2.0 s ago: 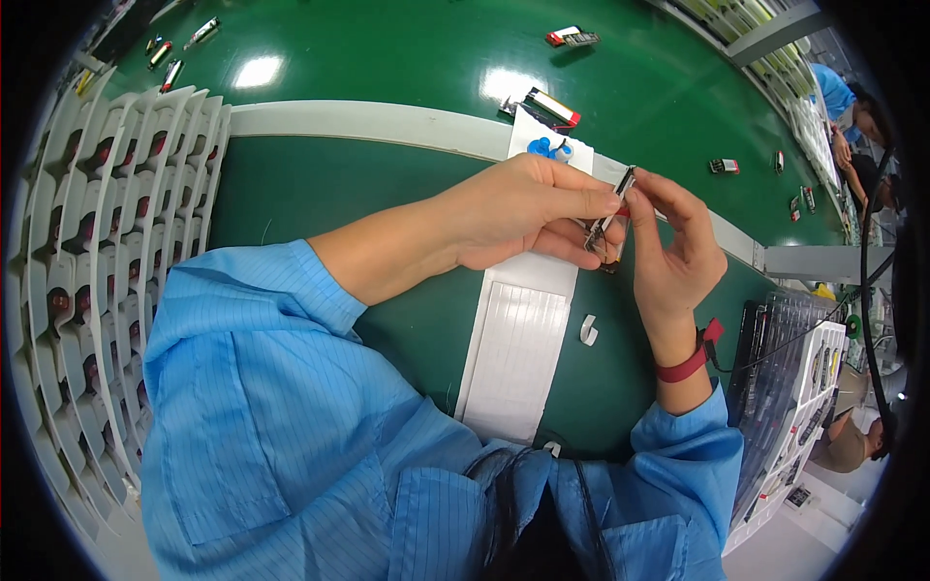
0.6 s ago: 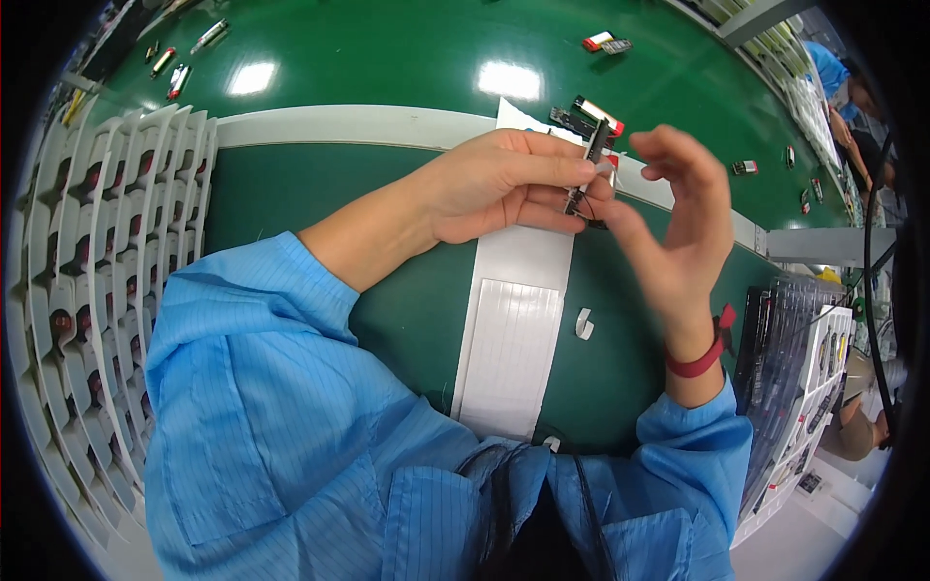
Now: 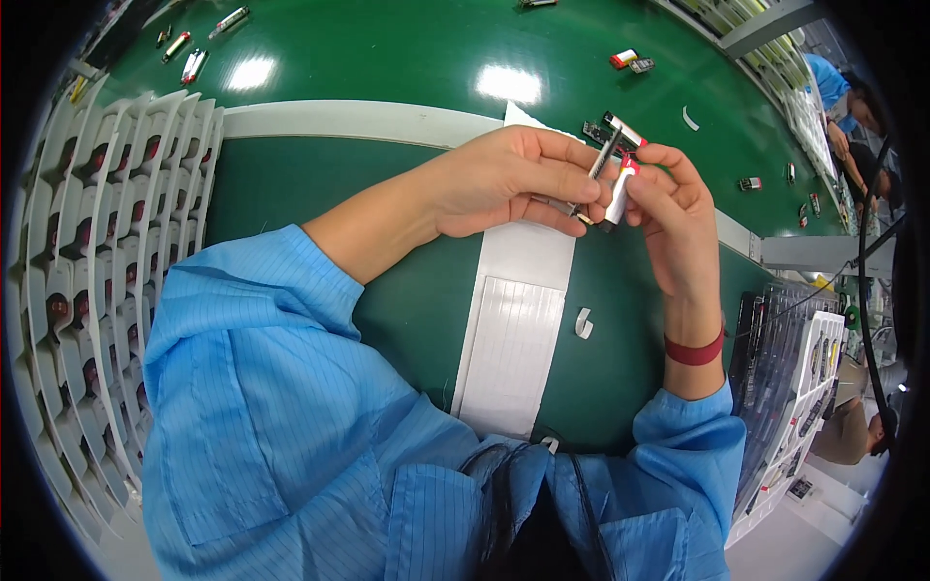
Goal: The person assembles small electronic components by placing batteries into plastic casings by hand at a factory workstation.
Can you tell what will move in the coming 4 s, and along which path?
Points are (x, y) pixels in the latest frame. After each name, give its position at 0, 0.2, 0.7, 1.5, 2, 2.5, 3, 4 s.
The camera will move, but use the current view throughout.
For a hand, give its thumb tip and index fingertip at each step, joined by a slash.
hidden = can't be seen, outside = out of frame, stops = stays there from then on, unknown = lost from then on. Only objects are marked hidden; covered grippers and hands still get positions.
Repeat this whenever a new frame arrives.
black circuit board with red-tipped battery: (609, 182) (606, 185) (612, 194) (615, 196) (610, 196) (609, 203) (540, 54) (606, 73)
black circuit board with red-tipped battery: hidden hidden hidden hidden hidden hidden outside (520, 113)
left hand: (594, 183)/(615, 178) (598, 193)/(614, 185) (595, 205)/(607, 193) (596, 207)/(611, 191) (599, 219)/(611, 199) (599, 242)/(599, 234) (534, 55)/(523, 48) (488, 112)/(492, 97)
right hand: (631, 183)/(625, 148) (623, 176)/(627, 146) (621, 186)/(642, 158) (613, 180)/(645, 167) (613, 180)/(643, 168) (622, 187)/(638, 152) (576, 196)/(577, 184) (574, 208)/(575, 180)

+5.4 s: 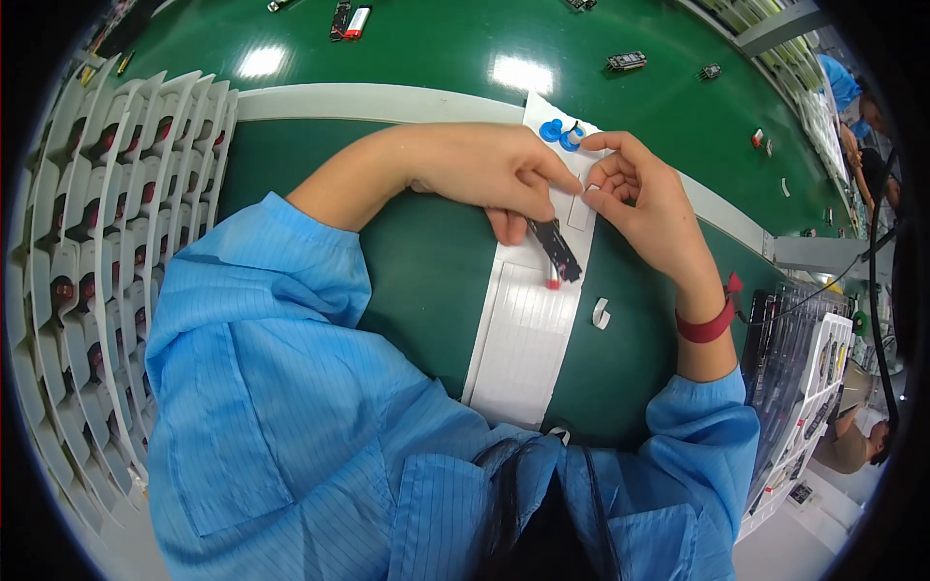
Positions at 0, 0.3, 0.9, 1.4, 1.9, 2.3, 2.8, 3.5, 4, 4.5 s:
black circuit board with red-tipped battery: (554, 251) (565, 254) (623, 152) (644, 173) (640, 179) (643, 170) (641, 188) (633, 165) (621, 185) (643, 181)
white adhesive tape strip: (581, 208) (675, 184) (676, 156) (676, 133) (670, 137) (656, 139) (652, 143) (655, 133) (637, 144) (660, 156)
left hand: (550, 207)/(577, 196) (551, 212)/(575, 203) (589, 139)/(617, 130) (585, 146)/(618, 137) (590, 169)/(624, 151) (596, 165)/(628, 143) (626, 178)/(630, 163) (626, 152)/(620, 147) (625, 168)/(620, 186) (620, 178)/(625, 174)
right hand: (592, 196)/(589, 155) (685, 183)/(695, 135) (650, 229)/(676, 157) (670, 172)/(704, 133) (677, 165)/(709, 127) (667, 171)/(699, 121) (649, 189)/(704, 113) (654, 178)/(705, 113) (639, 195)/(690, 111) (671, 182)/(693, 127)

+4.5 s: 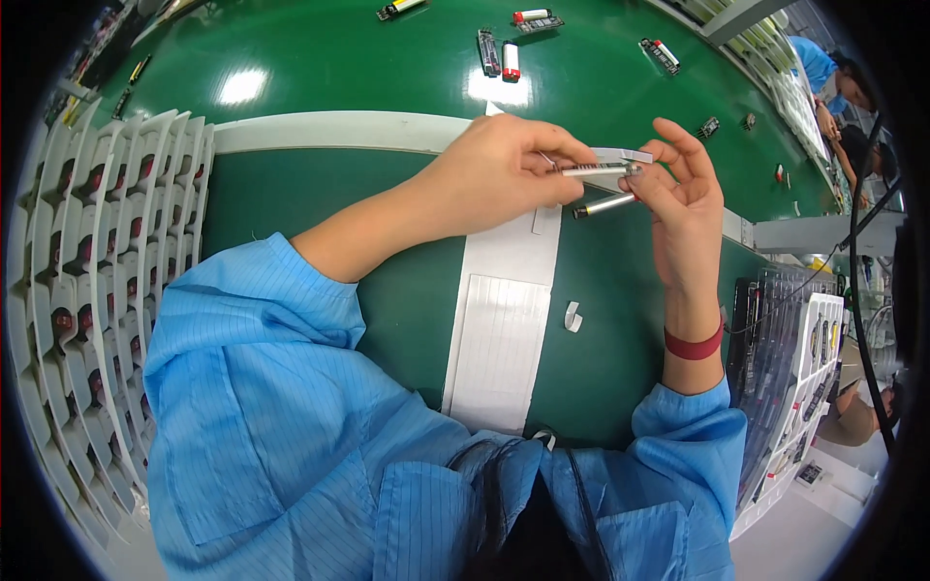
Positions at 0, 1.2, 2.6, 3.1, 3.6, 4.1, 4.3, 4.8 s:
black circuit board with red-tipped battery: (600, 182) (598, 180) (610, 196) (599, 206) (589, 216) (591, 201) (594, 200) (586, 194)
white adhesive tape strip: (622, 154) (600, 175) (610, 195) (608, 187) (597, 197) (599, 183) (603, 182) (594, 178)
left hand: (580, 181)/(587, 176) (573, 164)/(593, 169) (584, 201)/(590, 191) (603, 196)/(610, 208) (599, 193)/(604, 215) (600, 189)/(602, 202) (600, 188)/(605, 200) (592, 182)/(600, 202)
right hand: (634, 180)/(655, 122) (637, 170)/(651, 157) (643, 176)/(662, 146) (626, 181)/(644, 151) (618, 187)/(624, 187) (621, 177)/(646, 146) (620, 180)/(643, 149) (613, 204)/(616, 186)

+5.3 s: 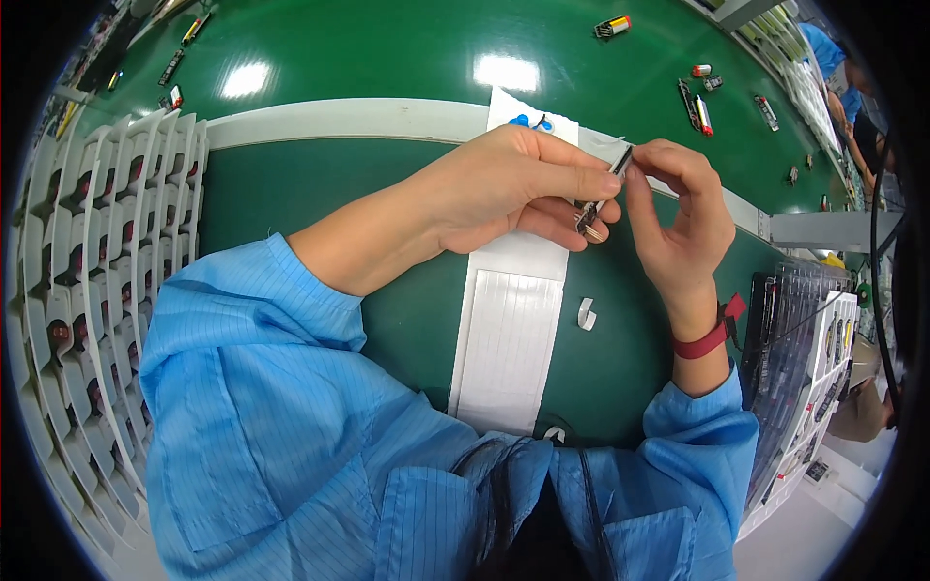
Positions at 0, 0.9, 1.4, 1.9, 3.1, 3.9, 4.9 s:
black circuit board with red-tipped battery: (604, 192) (599, 192) (606, 181) (595, 133) (606, 173) (621, 160) (534, 20)
white adhesive tape strip: (613, 177) (608, 183) (616, 169) hidden (747, 133) stops
left hand: (610, 173)/(617, 190) (606, 161)/(616, 195) (609, 160)/(621, 187) (580, 117)/(611, 134) (597, 178)/(606, 165) (604, 213)/(608, 188) (608, 84)/(607, 100)
right hand: (636, 170)/(651, 145) (636, 176)/(647, 175) (637, 164)/(656, 153) (651, 126)/(644, 96) (620, 151)/(643, 128) (596, 161)/(636, 141) (663, 148)/(656, 121)

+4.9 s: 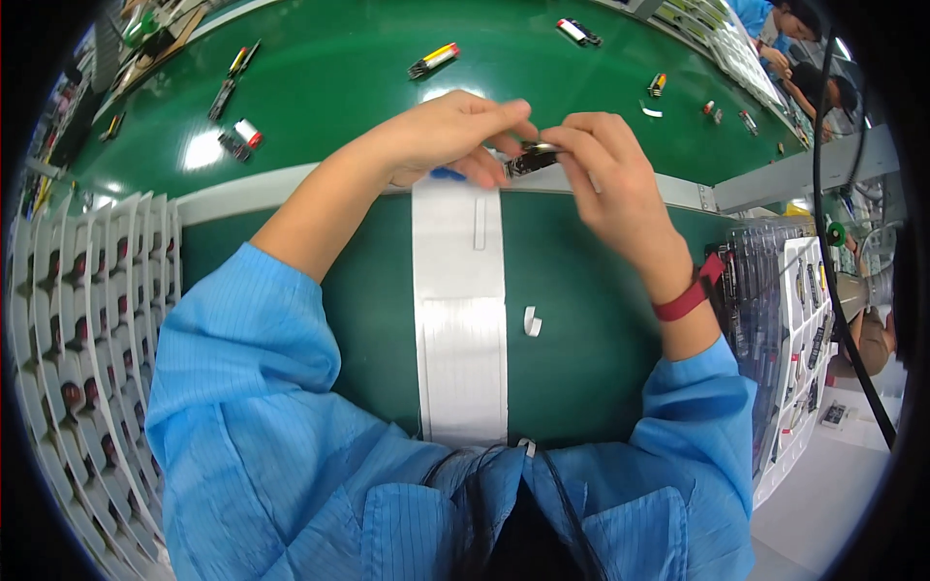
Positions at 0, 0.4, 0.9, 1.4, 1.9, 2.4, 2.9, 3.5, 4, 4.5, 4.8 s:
black circuit board with red-tipped battery: (533, 158) (495, 144) (491, 136) (514, 161) (515, 164) (518, 166) (513, 227) (526, 184) (524, 171) (519, 168) (524, 180)
white adhesive tape strip: (480, 224) (480, 224) (480, 255) (513, 158) (513, 162) (516, 161) (516, 218) (524, 166) (521, 154) (516, 157) (523, 165)
left hand: (517, 107)/(523, 121) (478, 147)/(491, 134) (478, 124)/(488, 120) (496, 141)/(516, 148) (495, 151)/(513, 153) (503, 158)/(519, 157) (509, 198)/(530, 215) (532, 167)/(544, 181) (523, 152)/(542, 171) (519, 148)/(538, 167) (525, 157)/(540, 175)
right hand: (580, 153)/(566, 131) (512, 263)/(492, 248) (525, 219)/(528, 199) (553, 145)/(558, 129) (549, 146)/(554, 134) (547, 148)/(561, 134) (555, 196)/(552, 172) (549, 154)/(559, 125) (543, 160)/(556, 138) (543, 157)/(555, 140) (548, 151)/(565, 130)

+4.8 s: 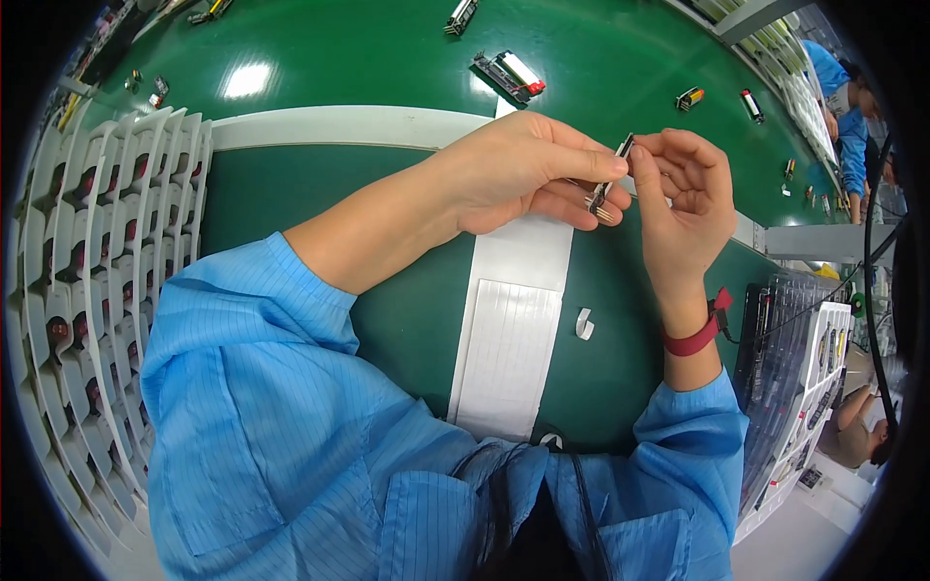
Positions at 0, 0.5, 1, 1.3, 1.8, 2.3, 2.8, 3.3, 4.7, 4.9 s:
black circuit board with red-tipped battery: (610, 177) (613, 174) (611, 141) (609, 150) (631, 171) (631, 180) (622, 186) (662, 193) (736, 175) (736, 175)
black circuit board with red-tipped battery: (509, 77) (509, 77) (509, 77) (509, 77) (509, 77) (509, 77) (509, 77) (509, 77) (547, 101) (575, 92)
white adhesive tape strip: (619, 163) (633, 171) (701, 103) stops
left hand: (622, 155)/(626, 176) (619, 153)/(628, 178) (593, 125)/(613, 140) (591, 132)/(609, 147) (615, 170)/(625, 161) (612, 188)/(623, 170) (611, 224)/(621, 193) (626, 226)/(624, 209) (524, 81)/(521, 77) (550, 85)/(555, 71)
right hand: (639, 153)/(662, 137) (645, 169)/(673, 177) (646, 155)/(623, 117) (640, 161)/(635, 120) (644, 164)/(657, 129) (627, 157)/(658, 137) (621, 160)/(654, 141) (695, 163)/(702, 144) (567, 306)/(564, 280) (574, 377)/(569, 361)

